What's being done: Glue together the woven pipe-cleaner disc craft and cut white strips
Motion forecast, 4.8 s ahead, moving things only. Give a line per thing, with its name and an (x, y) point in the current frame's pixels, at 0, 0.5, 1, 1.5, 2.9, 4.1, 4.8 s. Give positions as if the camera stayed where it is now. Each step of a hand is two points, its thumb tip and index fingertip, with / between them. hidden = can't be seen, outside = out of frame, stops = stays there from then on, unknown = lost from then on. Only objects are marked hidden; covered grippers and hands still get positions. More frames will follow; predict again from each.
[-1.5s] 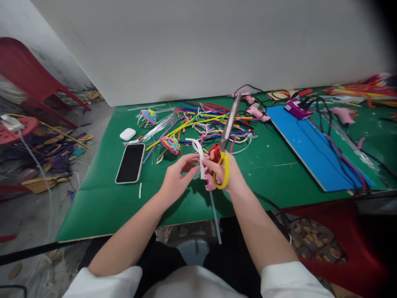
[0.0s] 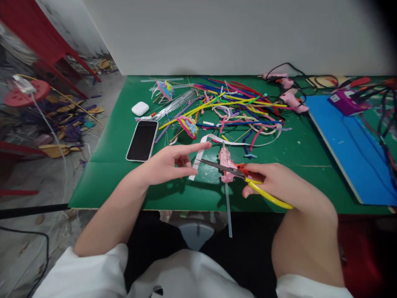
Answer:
red and yellow scissors: (239, 174) (238, 174) (237, 175) (265, 137) (265, 136) (237, 182) (319, 180)
long white strip: (218, 139) (219, 140) (219, 141) (226, 142) (240, 140) (241, 144) (241, 144)
short white strip piece: (194, 172) (195, 175) (193, 176) (198, 178) (181, 139) stops
pink glue gun: (227, 166) (227, 166) (227, 166) (227, 166) (227, 166) (229, 167) (300, 163)
left hand: (198, 172)/(210, 144) (200, 177)/(214, 150) (197, 178)/(212, 150) (200, 180)/(221, 154) (181, 141)/(175, 129) (180, 140)/(176, 129) (180, 140)/(177, 132)
right hand: (242, 189)/(239, 179) (240, 186)/(232, 175) (244, 186)/(235, 182) (239, 152)/(245, 157) (234, 145)/(246, 147) (247, 175)/(244, 178) (321, 188)/(323, 183)

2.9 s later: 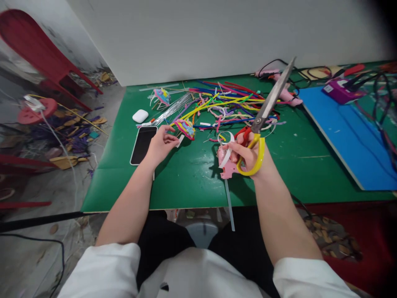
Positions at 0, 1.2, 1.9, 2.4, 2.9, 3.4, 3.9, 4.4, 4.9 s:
red and yellow scissors: (255, 131) (236, 177) (317, 169) (307, 162) (275, 157) (191, 162) (235, 128) (223, 139) (226, 138)
long white strip: (230, 137) (231, 140) (231, 140) (231, 140) (231, 140) (231, 140) (254, 134) (246, 132) (249, 133)
short white strip piece: (180, 141) (180, 140) (180, 141) (179, 139) (175, 139) (155, 135) (197, 155) (199, 156) (201, 155)
pink glue gun: (227, 166) (228, 164) (298, 155) (296, 152) (304, 156) stops
left hand: (180, 143)/(174, 133) (179, 142)/(175, 132) (179, 142)/(175, 135) (179, 142)/(175, 140) (175, 142)/(177, 141) (156, 134)/(155, 127) (199, 153)/(195, 140) (204, 154)/(201, 151) (204, 154)/(200, 153)
right hand: (228, 142)/(239, 143) (246, 170)/(243, 173) (320, 177)/(321, 173) (308, 167)/(310, 165) (253, 159)/(261, 158) (202, 166)/(201, 166) (210, 139)/(223, 139) (203, 147)/(216, 146) (205, 146)/(218, 146)

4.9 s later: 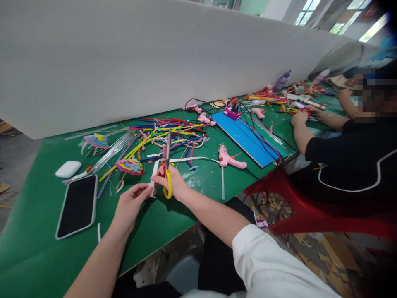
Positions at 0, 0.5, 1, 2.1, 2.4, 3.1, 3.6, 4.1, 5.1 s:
short white strip piece: (151, 189) (151, 201) (156, 198) (156, 194) (156, 196) (155, 197) (155, 191) (155, 195) (153, 197)
left hand: (153, 187)/(151, 186) (156, 189)/(152, 182) (160, 193)/(155, 181) (160, 195)/(156, 182) (159, 192)/(156, 182) (159, 192)/(156, 182) (160, 192)/(157, 180) (158, 190)/(158, 182) (157, 189)/(159, 188)
right hand: (148, 180)/(163, 175) (150, 184)/(163, 177) (155, 180)/(167, 174) (154, 185)/(164, 176) stops

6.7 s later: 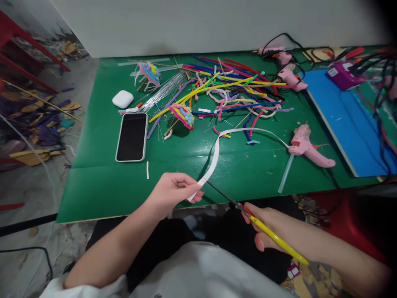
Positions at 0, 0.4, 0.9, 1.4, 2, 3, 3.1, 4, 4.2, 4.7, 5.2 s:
red and yellow scissors: (242, 209) (239, 209) (239, 208) (238, 207) (238, 207) (248, 201) (255, 193) (222, 168) (228, 170) stops
short white strip piece: (194, 193) (194, 194) (195, 195) (195, 194) (195, 194) (193, 190) (183, 181) (133, 167) (137, 169) (142, 171) (173, 179)
left hand: (204, 186)/(199, 189) (202, 188)/(199, 191) (203, 189)/(200, 193) (203, 188)/(199, 192) (203, 188)/(200, 192) (198, 185)/(195, 188) (192, 178)/(188, 180) (135, 165)/(137, 165) (141, 166)/(141, 169) (145, 167)/(142, 173) (181, 177)/(178, 180)
right hand: (247, 243)/(250, 230) (240, 240)/(241, 225) (240, 232)/(244, 226) (239, 227)/(243, 227) (238, 223)/(244, 228) (244, 219)/(252, 225) (245, 210)/(251, 214) (208, 170)/(207, 159) (163, 172)/(163, 167) (187, 172)/(182, 169) (187, 171)/(186, 171)

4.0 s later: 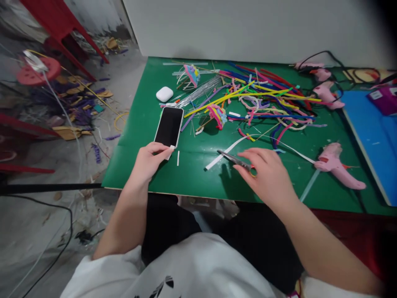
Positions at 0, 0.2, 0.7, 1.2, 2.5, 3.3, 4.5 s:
long white strip: (253, 135) (253, 135) (250, 135) (255, 136) (256, 144) (255, 144) (254, 141)
short white strip piece: (170, 151) (172, 154) (174, 157) (203, 168) (210, 167) stops
left hand: (173, 150)/(172, 150) (176, 152)/(173, 155) (177, 154)/(174, 159) (211, 167)/(207, 169) (218, 163)/(212, 167) (219, 164)/(213, 166) (216, 165)/(211, 167)
right hand: (237, 166)/(237, 156) (197, 160)/(196, 155) (215, 165)/(210, 161) (213, 165)/(211, 165) (217, 163)/(216, 164) (216, 164)/(217, 165) (255, 176)/(255, 170)

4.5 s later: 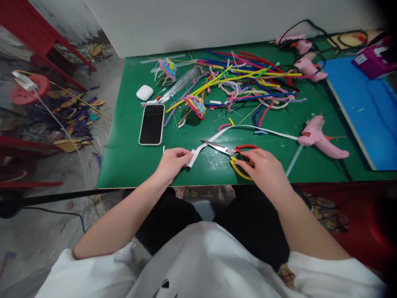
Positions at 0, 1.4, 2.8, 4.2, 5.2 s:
red and yellow scissors: (233, 154) (230, 186) stops
short white strip piece: (192, 157) (195, 172) (198, 174) stops
left hand: (197, 154)/(194, 157) (203, 165)/(199, 170) (204, 169)/(200, 173) stops
right hand: (237, 160)/(237, 154) (234, 195)/(236, 203) (244, 202)/(236, 205) stops

